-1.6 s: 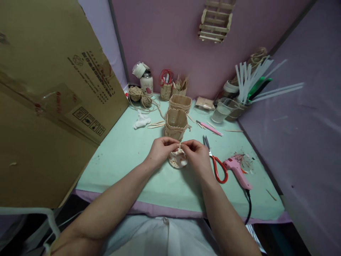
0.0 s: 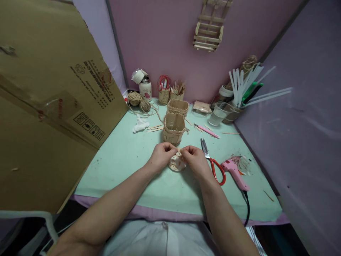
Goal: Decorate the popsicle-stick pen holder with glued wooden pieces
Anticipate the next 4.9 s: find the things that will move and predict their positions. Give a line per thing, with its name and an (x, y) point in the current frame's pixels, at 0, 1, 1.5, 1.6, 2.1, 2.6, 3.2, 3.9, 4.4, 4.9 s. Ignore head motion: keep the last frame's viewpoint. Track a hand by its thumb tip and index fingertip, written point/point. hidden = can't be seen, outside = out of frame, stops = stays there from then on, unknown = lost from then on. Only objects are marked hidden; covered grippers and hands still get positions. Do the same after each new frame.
left hand: (177, 151)/(177, 153) (178, 152)/(178, 153) (179, 147)/(178, 146) (178, 148)/(178, 146) (176, 152)/(181, 149) (177, 157)/(183, 155) (181, 146)/(178, 146) (178, 149)/(179, 150) stops
right hand: (180, 150)/(181, 154) (182, 152)/(182, 154) (183, 149)/(183, 153) (183, 150)/(183, 153) (188, 147)/(186, 147) (186, 151)/(185, 155) (186, 149)/(184, 148) (183, 152)/(182, 154) (185, 152)/(183, 154) (184, 149)/(183, 151)

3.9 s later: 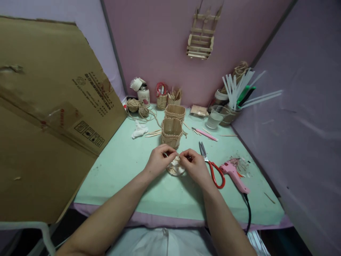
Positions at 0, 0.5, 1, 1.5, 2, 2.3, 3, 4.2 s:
right hand: (181, 156)/(181, 158) (183, 156)/(182, 158) (182, 153)/(181, 155) (183, 155)/(182, 158) (183, 155)/(182, 153) (182, 155)/(182, 152) (184, 156)/(183, 156) (191, 154)/(188, 157)

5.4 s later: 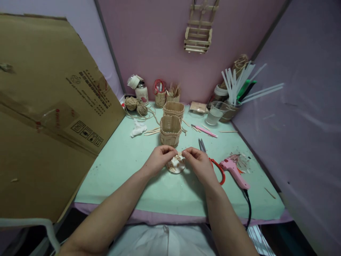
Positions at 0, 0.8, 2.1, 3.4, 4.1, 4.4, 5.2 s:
pink hot glue gun: (233, 170) (233, 168) (203, 166) (206, 164) (231, 170) stops
small thin wooden piece: (180, 153) (179, 149) (176, 148) (177, 149) (182, 159) (180, 156) (185, 146)
left hand: (178, 152)/(177, 154) (178, 149)/(175, 152) (177, 148)/(175, 151) (177, 149)/(175, 152) (181, 158)/(181, 162) (180, 158)/(180, 161) (171, 134)/(170, 135)
right hand: (183, 151)/(182, 155) (233, 169)/(238, 165) (203, 174)/(194, 169) (208, 171)/(203, 165) (182, 161)/(182, 155) (181, 160)/(181, 157) (186, 147)/(186, 146)

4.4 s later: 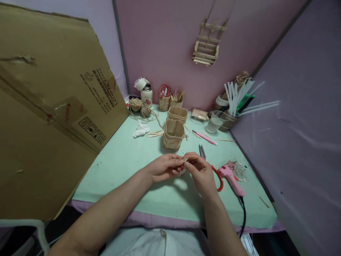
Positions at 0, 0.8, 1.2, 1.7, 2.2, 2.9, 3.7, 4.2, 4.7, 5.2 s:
small thin wooden piece: (185, 159) (189, 150) (183, 140) (177, 139) (177, 138) (177, 138) (176, 138) (176, 138) hidden hidden
left hand: (186, 162)/(185, 165) (176, 137)/(174, 139) (172, 126)/(172, 131) (169, 126)/(169, 132) stops
right hand: (185, 163)/(185, 160) (190, 152)/(190, 151) (185, 141)/(183, 140) (179, 139)/(177, 138) (180, 139)/(177, 137) (180, 138)/(177, 136) (181, 139)/(176, 137) (180, 140)/(174, 138) (175, 138)/(180, 128) (175, 139)/(180, 128)

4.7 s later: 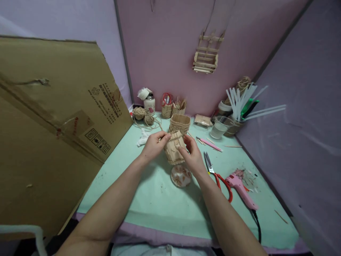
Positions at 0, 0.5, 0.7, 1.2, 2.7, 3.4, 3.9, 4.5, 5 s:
small thin wooden piece: hidden hidden hidden hidden hidden (187, 167) (183, 167) (183, 166) (180, 164)
left hand: (170, 135)/(170, 141) (172, 137)/(172, 142) (171, 136)/(171, 142) (168, 133)/(167, 139) (184, 165)/(175, 168) (189, 166)/(187, 169) (186, 166)/(183, 163) (187, 165)/(182, 163) (182, 164)/(180, 162)
right hand: (178, 146)/(183, 135) (178, 148)/(183, 136) (179, 147)/(183, 136) (185, 145)/(188, 136) (190, 173)/(189, 175) (191, 166)/(187, 167) (200, 166)/(198, 161) (242, 186)/(249, 186) (239, 184)/(246, 182)

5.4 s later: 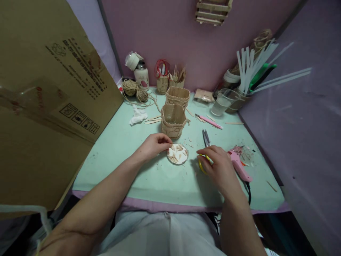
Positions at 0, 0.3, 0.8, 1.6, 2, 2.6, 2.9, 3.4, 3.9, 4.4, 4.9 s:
left hand: (172, 146)/(172, 145) (170, 144)/(170, 143) (170, 145)/(170, 143) (169, 144)/(170, 142) (171, 142)/(170, 140) (174, 143)/(172, 140) (176, 143)/(172, 140) (176, 142)/(173, 141) (172, 140)/(169, 138) stops
right hand: (200, 155)/(197, 154) (188, 152)/(184, 156) (183, 149)/(179, 153) (176, 149)/(174, 151) (177, 143)/(177, 142) (176, 142)/(179, 137) (176, 142)/(179, 138) (175, 142)/(179, 139) (181, 150)/(176, 152) (175, 147)/(174, 151) (175, 149)/(171, 151)

